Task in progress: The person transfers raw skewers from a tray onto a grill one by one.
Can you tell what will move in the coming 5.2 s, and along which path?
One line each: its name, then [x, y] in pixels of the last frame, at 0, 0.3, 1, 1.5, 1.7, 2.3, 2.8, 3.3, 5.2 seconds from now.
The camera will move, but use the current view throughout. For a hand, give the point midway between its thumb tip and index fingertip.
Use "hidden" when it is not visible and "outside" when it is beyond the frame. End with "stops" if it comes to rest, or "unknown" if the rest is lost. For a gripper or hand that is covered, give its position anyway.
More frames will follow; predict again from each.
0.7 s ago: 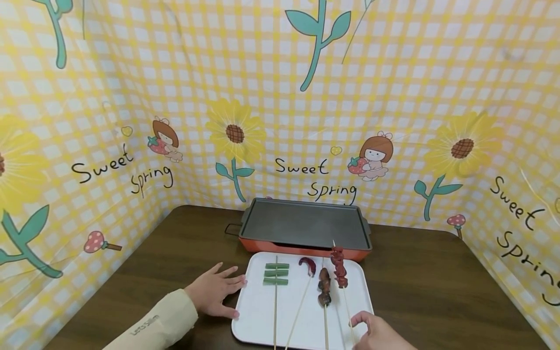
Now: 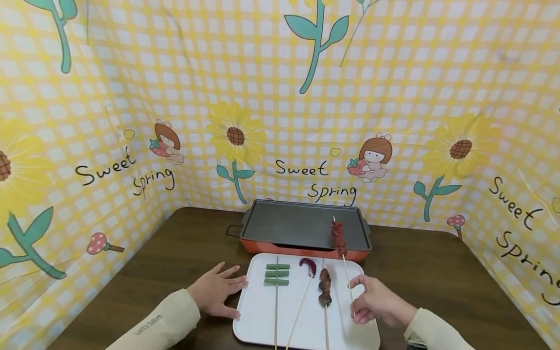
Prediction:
red meat skewer: [339, 240] [341, 230] [344, 220] [347, 215] [348, 214] [349, 222] stops
right hand: [337, 297] [335, 282] [334, 266] [335, 255] [336, 254] [337, 258] [343, 254] [338, 300] unknown

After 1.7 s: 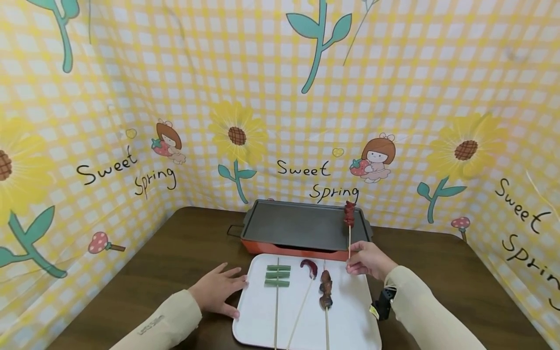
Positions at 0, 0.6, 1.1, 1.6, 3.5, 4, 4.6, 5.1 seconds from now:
brown meat skewer: [326, 290] [326, 290] [326, 290] [326, 290] hidden hidden [319, 279] [313, 284]
right hand: [337, 255] [339, 260] [345, 255] [339, 303] unknown

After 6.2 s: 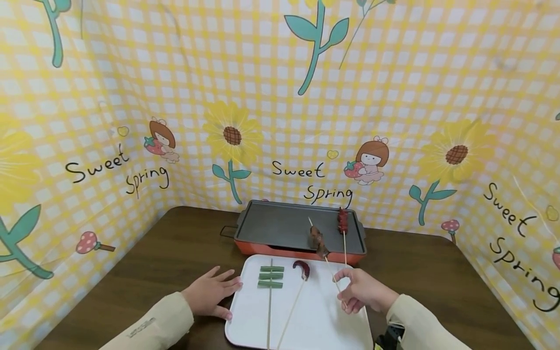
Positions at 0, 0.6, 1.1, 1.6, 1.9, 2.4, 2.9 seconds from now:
brown meat skewer: [318, 242] [321, 224] [325, 220] [329, 223] [327, 224] [323, 223] [329, 223]
right hand: [324, 289] [315, 262] [316, 256] [318, 257] [316, 258] [314, 255] [315, 253]

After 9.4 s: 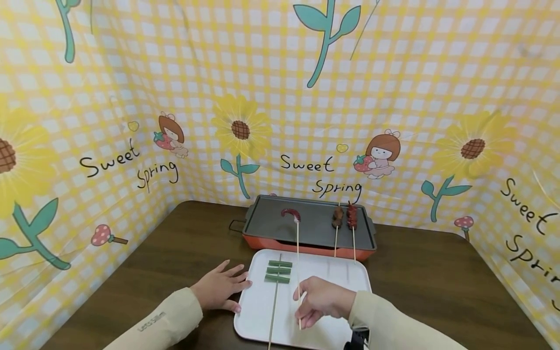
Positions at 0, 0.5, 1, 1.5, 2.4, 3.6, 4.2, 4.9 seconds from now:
octopus tentacle skewer: [295, 217] [309, 197] [319, 192] [321, 197] [320, 205] stops
right hand: [284, 306] [289, 267] [295, 252] [298, 255] [298, 260] [299, 262] [291, 272] [277, 320]

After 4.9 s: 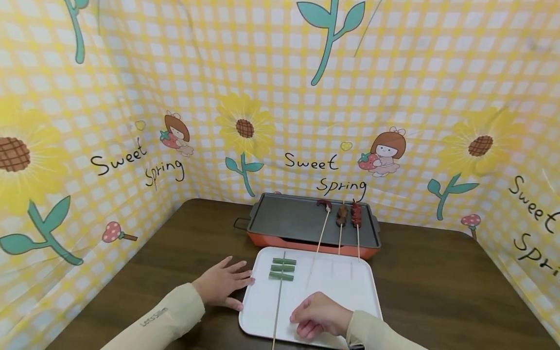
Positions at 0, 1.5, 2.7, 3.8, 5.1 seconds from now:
green vegetable skewer: [283, 270] [282, 270] [280, 264] [283, 233] [299, 197]
right hand: [281, 317] [253, 347] [257, 331] [264, 298] [282, 245]

